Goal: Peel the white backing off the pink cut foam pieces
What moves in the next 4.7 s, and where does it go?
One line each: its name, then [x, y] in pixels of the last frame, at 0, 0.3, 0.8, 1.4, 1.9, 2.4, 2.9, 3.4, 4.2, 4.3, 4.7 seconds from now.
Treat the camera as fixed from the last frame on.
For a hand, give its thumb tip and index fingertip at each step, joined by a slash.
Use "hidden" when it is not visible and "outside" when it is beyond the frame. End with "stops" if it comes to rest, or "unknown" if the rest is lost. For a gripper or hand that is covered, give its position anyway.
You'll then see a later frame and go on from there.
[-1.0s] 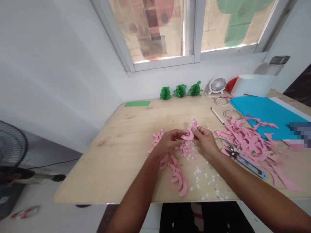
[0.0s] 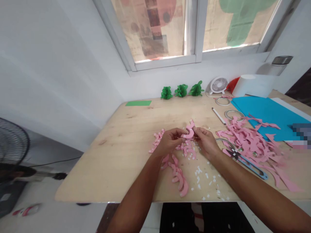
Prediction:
curved pink foam cutout assembly: [190, 131] [185, 128] stops
left hand: [188, 140]/[187, 135] [185, 136]/[185, 132] [186, 137]/[185, 132] [184, 134]/[186, 132] [185, 136]/[185, 131] stops
right hand: [194, 128]/[192, 134] [193, 131]/[192, 128] [188, 137]/[186, 133] [188, 137]/[186, 135] [188, 137]/[186, 135] [188, 138]/[188, 137] [188, 138]/[188, 138] [188, 138]/[189, 141] [192, 135]/[191, 136] stops

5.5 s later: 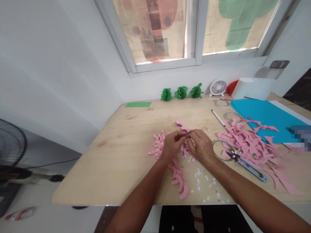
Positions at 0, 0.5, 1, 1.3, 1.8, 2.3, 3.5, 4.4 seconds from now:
curved pink foam cutout assembly: [183, 129] [183, 129] [187, 130] [189, 130] [189, 130] [185, 132] [185, 135] [188, 134]

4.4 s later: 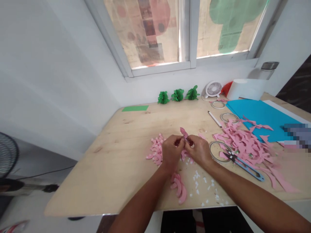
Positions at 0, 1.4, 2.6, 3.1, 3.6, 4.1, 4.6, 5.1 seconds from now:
curved pink foam cutout assembly: [185, 137] [182, 136] [188, 132] stops
right hand: [186, 142]/[186, 145] [185, 141]/[184, 144] [189, 135]/[186, 136] [188, 135]/[186, 137] [187, 138]/[187, 137] [186, 137]/[186, 138] [186, 138]/[188, 141] [185, 138]/[187, 141]

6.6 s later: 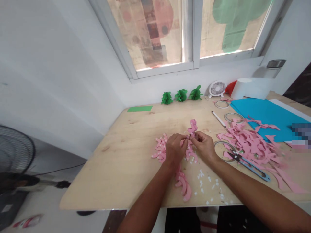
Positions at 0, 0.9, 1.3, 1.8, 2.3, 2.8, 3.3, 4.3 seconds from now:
curved pink foam cutout assembly: [192, 129] [194, 128] [191, 130] [189, 132] [188, 133] [185, 137] [185, 137] [187, 135]
left hand: [186, 140]/[187, 140] [178, 136]/[181, 135] [187, 139]/[187, 135] [186, 140]/[185, 138] [182, 136]/[183, 133] [185, 139]/[184, 135] [184, 138]/[184, 135] [185, 140]/[187, 139]
right hand: [190, 137]/[191, 139] [191, 137]/[192, 138] [189, 139]/[190, 140] [188, 141]/[190, 142] [187, 142]/[189, 143] [184, 142]/[187, 147] [186, 142]/[188, 147] [188, 141]/[189, 147]

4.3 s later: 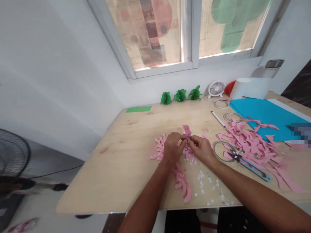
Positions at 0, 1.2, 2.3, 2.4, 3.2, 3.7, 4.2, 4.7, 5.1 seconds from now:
curved pink foam cutout assembly: [187, 135] [187, 136] [188, 135] [187, 135] [187, 135] [186, 135] [183, 139] [187, 145] [188, 145]
left hand: [185, 140]/[187, 140] [185, 141]/[187, 142] [185, 141]/[186, 139] [185, 141]/[186, 139] [182, 140]/[182, 137] [180, 136]/[181, 137] [183, 138]/[181, 135] [187, 143]/[186, 140] [184, 140]/[186, 139]

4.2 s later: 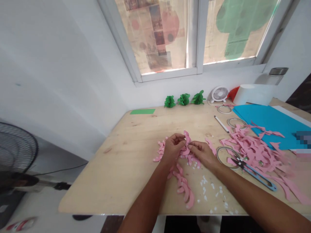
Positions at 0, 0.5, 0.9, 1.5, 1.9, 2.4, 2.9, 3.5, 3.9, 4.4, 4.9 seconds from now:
curved pink foam cutout assembly: [186, 143] [191, 149] [192, 149] [191, 150] [190, 151] [190, 151] [191, 150] [190, 149] [192, 146] [195, 144] [194, 145]
left hand: [187, 142]/[185, 138] [190, 146]/[189, 143] [188, 143]/[189, 143] [188, 144]/[190, 143] [188, 144]/[190, 144] [188, 144]/[189, 145] [187, 143]/[188, 146] [180, 140]/[181, 141] [180, 141]/[182, 140] [183, 147]/[186, 148] [183, 152]/[187, 151]
right hand: [188, 146]/[188, 151] [192, 143]/[192, 146] [192, 143]/[195, 147] [191, 145]/[195, 150] [191, 146]/[194, 150] [191, 146]/[194, 150] [190, 146]/[193, 150] [191, 143]/[193, 147] [196, 139]/[198, 143] stops

